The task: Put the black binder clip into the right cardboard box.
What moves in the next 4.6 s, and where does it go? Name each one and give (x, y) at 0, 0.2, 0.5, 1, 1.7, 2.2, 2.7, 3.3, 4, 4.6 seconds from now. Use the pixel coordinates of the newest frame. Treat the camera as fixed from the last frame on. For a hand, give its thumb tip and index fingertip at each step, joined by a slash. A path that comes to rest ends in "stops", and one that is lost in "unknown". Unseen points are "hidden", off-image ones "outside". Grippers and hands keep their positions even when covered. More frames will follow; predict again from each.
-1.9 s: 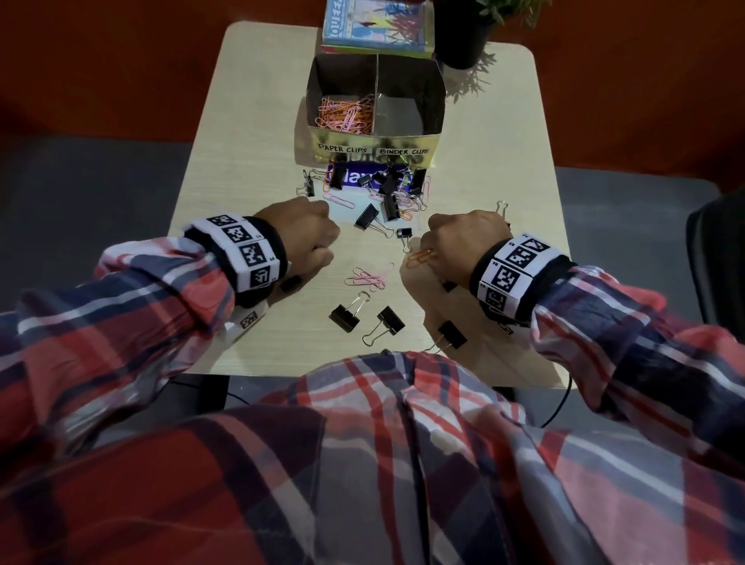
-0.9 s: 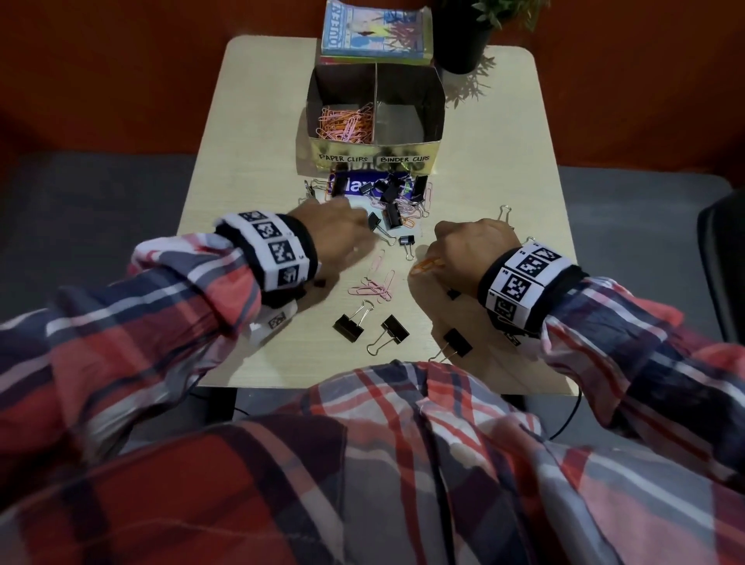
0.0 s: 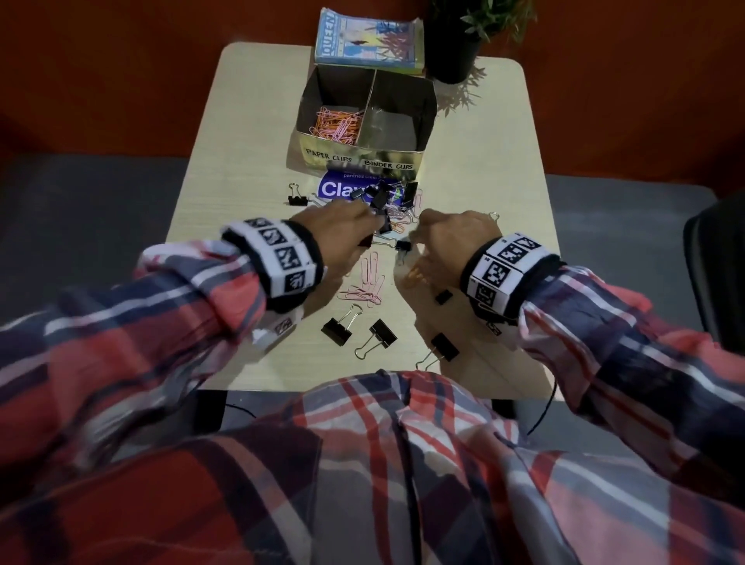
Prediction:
left hand: (361, 248)/(382, 226) (368, 244)/(388, 229) (365, 221)/(372, 205) (373, 246)/(393, 209) (373, 278)/(396, 263) (377, 216)/(400, 195) (400, 261)/(432, 232) (401, 275)/(426, 257) (373, 280)/(394, 254) (386, 290)/(410, 274)
right hand: (417, 254)/(411, 245) (421, 262)/(403, 233) (419, 239)/(401, 221) (428, 257)/(427, 238) (421, 238)/(422, 225) (406, 256)/(406, 244) (483, 285)/(475, 251) (443, 309)/(434, 272) (418, 286)/(401, 271) (454, 275)/(426, 252)

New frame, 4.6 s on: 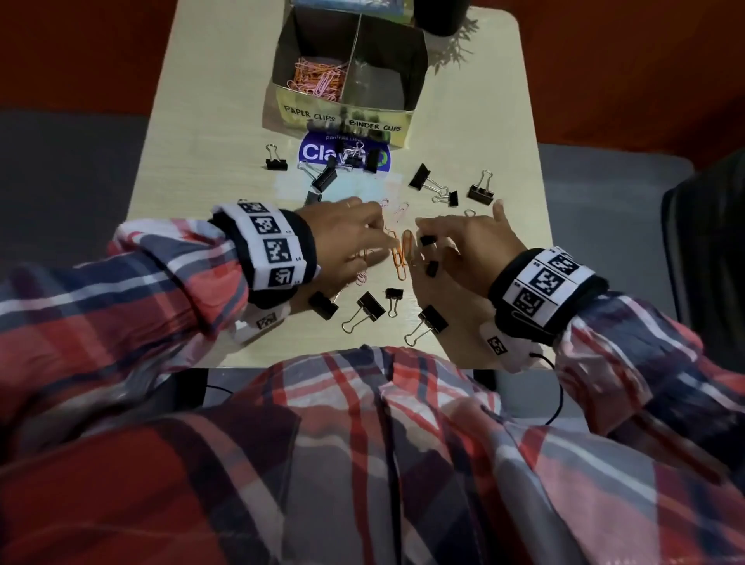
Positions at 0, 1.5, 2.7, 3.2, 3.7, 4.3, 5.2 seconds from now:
bunch of orange paper clips: (402, 250) hidden (381, 125) hidden hidden hidden hidden
bunch of pink paper clips: hidden (354, 232) (338, 228) (338, 228) (347, 229) (371, 235) (310, 63)
left hand: (374, 262)/(399, 245) (349, 232)/(350, 225) (313, 213)/(314, 209) (303, 256)/(324, 215) (342, 233)/(350, 219) (367, 234)/(359, 226) (313, 81)/(310, 78)
right hand: (443, 246)/(415, 222) (372, 222)/(386, 225) (391, 133)/(399, 145) (326, 33)/(327, 34) (377, 240)/(386, 192) (381, 245)/(391, 232) (373, 228)/(384, 232)

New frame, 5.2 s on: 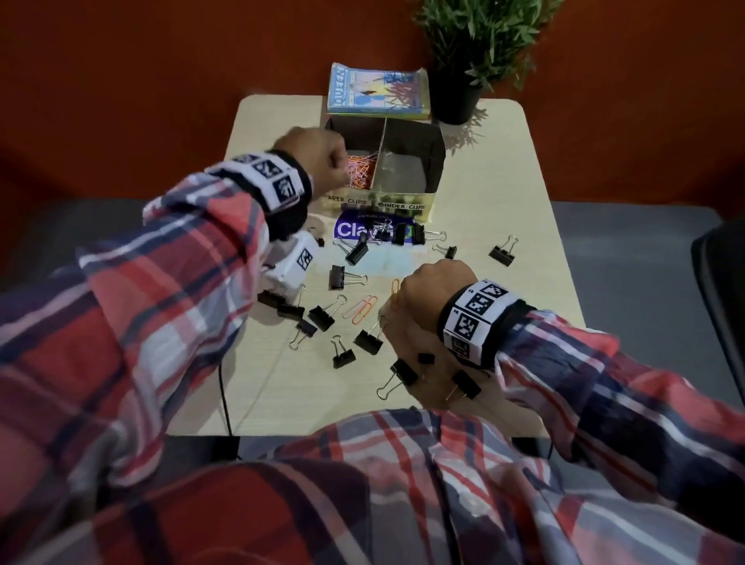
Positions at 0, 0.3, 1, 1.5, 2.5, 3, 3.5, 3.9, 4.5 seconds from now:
left hand: (349, 176)/(346, 175) (355, 141)/(342, 137) (376, 307)/(395, 301) (364, 301)/(372, 292) (372, 304)/(377, 302) (371, 261)/(377, 261) (351, 155)/(363, 147) (341, 162)/(349, 150) (262, 295)/(259, 280)
right hand: (403, 296)/(413, 299) (401, 292)/(417, 300) (406, 197)/(411, 205) (353, 148)/(359, 148) (418, 285)/(418, 286) (417, 281)/(421, 280) (412, 297)/(412, 283) (414, 300)/(417, 293) (361, 112)/(352, 95)

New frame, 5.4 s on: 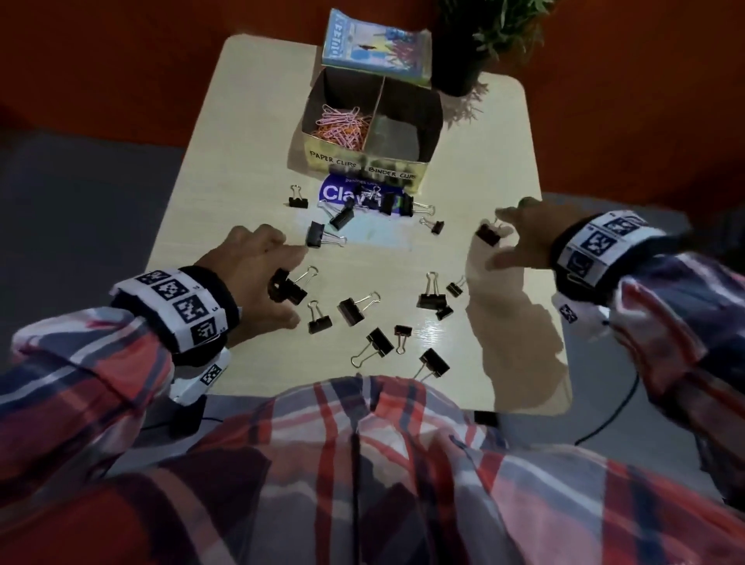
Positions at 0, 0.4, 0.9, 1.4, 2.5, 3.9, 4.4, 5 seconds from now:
large black binder clip: (353, 310) (354, 307) (371, 289) (380, 212) hidden hidden hidden hidden
medium black binder clip: (489, 234) (426, 284) hidden hidden hidden hidden hidden hidden
medium black binder clip: (320, 323) (350, 329) hidden hidden hidden hidden hidden hidden
left hand: (300, 319)/(304, 250) (353, 345)/(365, 281) (364, 298)/(369, 275) (369, 226)/(373, 209) (298, 213)/(289, 185) (349, 240)/(351, 232) (408, 87)/(411, 95) (377, 112)/(378, 105)
right hand: (481, 261)/(499, 216) (417, 335)/(435, 281) (398, 303)/(400, 269) (402, 278)/(398, 264) (436, 145)/(429, 116) (377, 222)/(374, 211) (386, 237)/(378, 223) (405, 229)/(401, 212)

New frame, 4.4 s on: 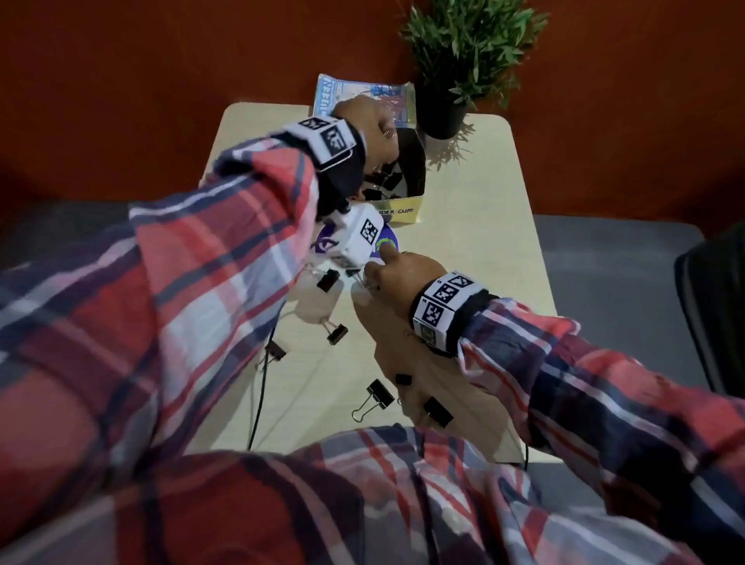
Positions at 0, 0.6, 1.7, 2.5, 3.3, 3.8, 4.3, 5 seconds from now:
large black binder clip: (438, 412) (438, 412) (420, 379) hidden hidden hidden hidden hidden
small black binder clip: (404, 380) (404, 380) (404, 379) (397, 339) stops
left hand: (389, 147)/(392, 154) (361, 173)/(363, 164) (392, 400)/(375, 299) (367, 307)/(366, 242) (352, 297)/(358, 288) (375, 221)/(388, 221) (371, 234)/(367, 218) (344, 316)/(362, 297)
right hand: (381, 285)/(373, 271) (399, 276)/(395, 259) (428, 396)/(405, 316) (398, 297)/(379, 276) (392, 309)/(388, 294) (407, 304)/(404, 303) (403, 294)/(403, 294) (405, 296)/(393, 290)

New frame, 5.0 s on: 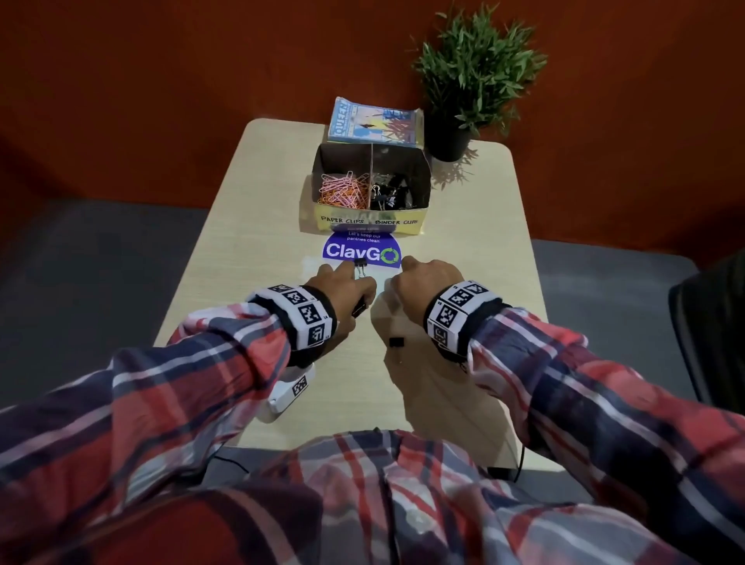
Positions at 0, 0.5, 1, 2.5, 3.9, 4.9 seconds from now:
left hand: (347, 317)/(364, 301) (352, 317)/(368, 306) (357, 318)/(382, 317) (358, 285)/(369, 280) (372, 332)/(368, 279) (371, 308)/(378, 309)
right hand: (405, 301)/(394, 296) (402, 300)/(397, 296) (412, 171)/(406, 166) (400, 326)/(399, 314) (392, 301)/(407, 304) (422, 315)/(418, 307)

